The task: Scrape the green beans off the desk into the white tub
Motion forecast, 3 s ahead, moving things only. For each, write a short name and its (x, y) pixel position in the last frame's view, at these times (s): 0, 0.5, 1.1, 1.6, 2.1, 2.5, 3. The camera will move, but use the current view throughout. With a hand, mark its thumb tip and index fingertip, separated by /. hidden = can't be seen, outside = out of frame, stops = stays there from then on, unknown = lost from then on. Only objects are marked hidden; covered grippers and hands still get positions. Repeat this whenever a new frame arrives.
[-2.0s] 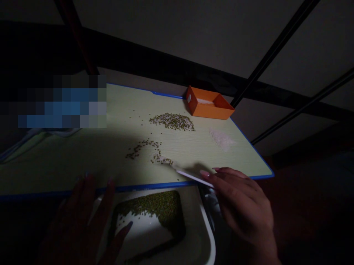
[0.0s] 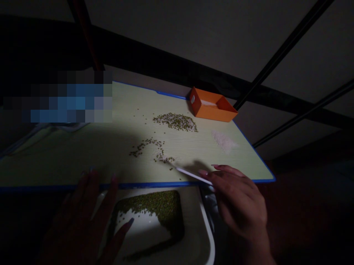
white plastic scraper: (194, 175) (197, 170) (189, 176) (199, 180) (198, 170) (186, 178) (187, 182)
left hand: (120, 223)/(117, 186) (121, 221)/(118, 186) (122, 220)/(118, 184) (126, 223)/(118, 185) (127, 225)/(118, 185) (124, 224)/(117, 185) (125, 222)/(118, 185)
right hand: (218, 189)/(202, 176) (217, 184)/(205, 174) (219, 189)/(203, 182) (219, 191)/(206, 183) (218, 186)/(206, 177) (213, 193)/(198, 184) (216, 197)/(198, 189)

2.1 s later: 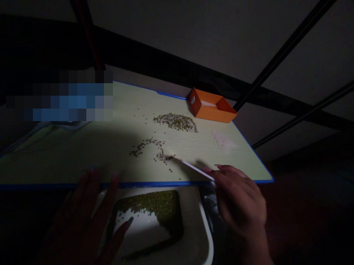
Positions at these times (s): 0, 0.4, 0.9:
white plastic scraper: (197, 170) (186, 178) (186, 181)
right hand: (217, 185)/(205, 177) (212, 192)/(197, 183) (215, 196)/(197, 189)

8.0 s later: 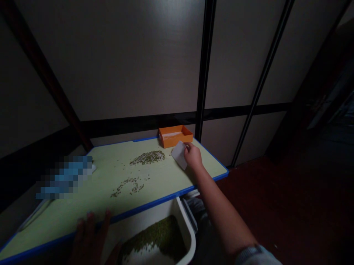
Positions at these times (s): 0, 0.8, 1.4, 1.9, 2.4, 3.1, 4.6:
white plastic scraper: (180, 155) (180, 156) (176, 155) (170, 162) (171, 152) (155, 163) (145, 160)
loose pile of green beans: (149, 158) (149, 158) (149, 158) (147, 159) (147, 160) (143, 167) (138, 177)
left hand: (112, 242)/(108, 216) (113, 242)/(108, 216) (113, 241)/(109, 216) (116, 243)/(110, 216) (116, 246)/(110, 218) (117, 246)/(110, 218) (114, 251)/(109, 222)
right hand: (186, 148)/(182, 143) (187, 149)/(183, 144) (183, 149)/(178, 145) (175, 153)/(169, 151) (175, 146)/(172, 146) (159, 154)/(159, 155) (145, 151)/(149, 153)

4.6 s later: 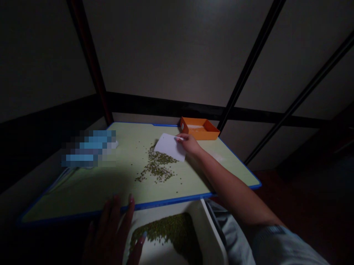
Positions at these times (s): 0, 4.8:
white plastic scraper: (170, 146) (134, 148)
loose pile of green beans: (159, 162) (155, 168)
right hand: (172, 137)/(174, 140) (142, 148)/(136, 149)

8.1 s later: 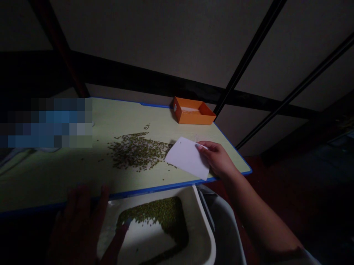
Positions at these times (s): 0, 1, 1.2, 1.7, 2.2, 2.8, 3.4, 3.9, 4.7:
white plastic scraper: (188, 158) (184, 170) (180, 176) (190, 172) (174, 177) (177, 166) (182, 143) (170, 159) (200, 163)
right hand: (195, 146)/(195, 149) (192, 157)/(189, 159) (189, 160)/(185, 163) (211, 181)/(203, 167) (199, 194)/(185, 174) (198, 185)/(185, 170) (194, 153)/(185, 145) (188, 167)/(175, 161) (210, 152)/(208, 153)

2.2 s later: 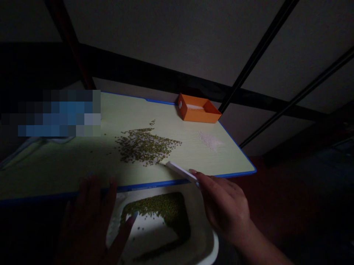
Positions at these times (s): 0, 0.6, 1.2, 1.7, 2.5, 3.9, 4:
white plastic scraper: (181, 172) (184, 162) (188, 139) (177, 154) (205, 160) (201, 169) (200, 171)
right hand: (206, 189)/(194, 169) (204, 181)/(192, 166) (200, 150)/(192, 141) (195, 163)/(181, 157) (216, 150)/(213, 151) (210, 156)/(209, 159) (211, 157)/(208, 159)

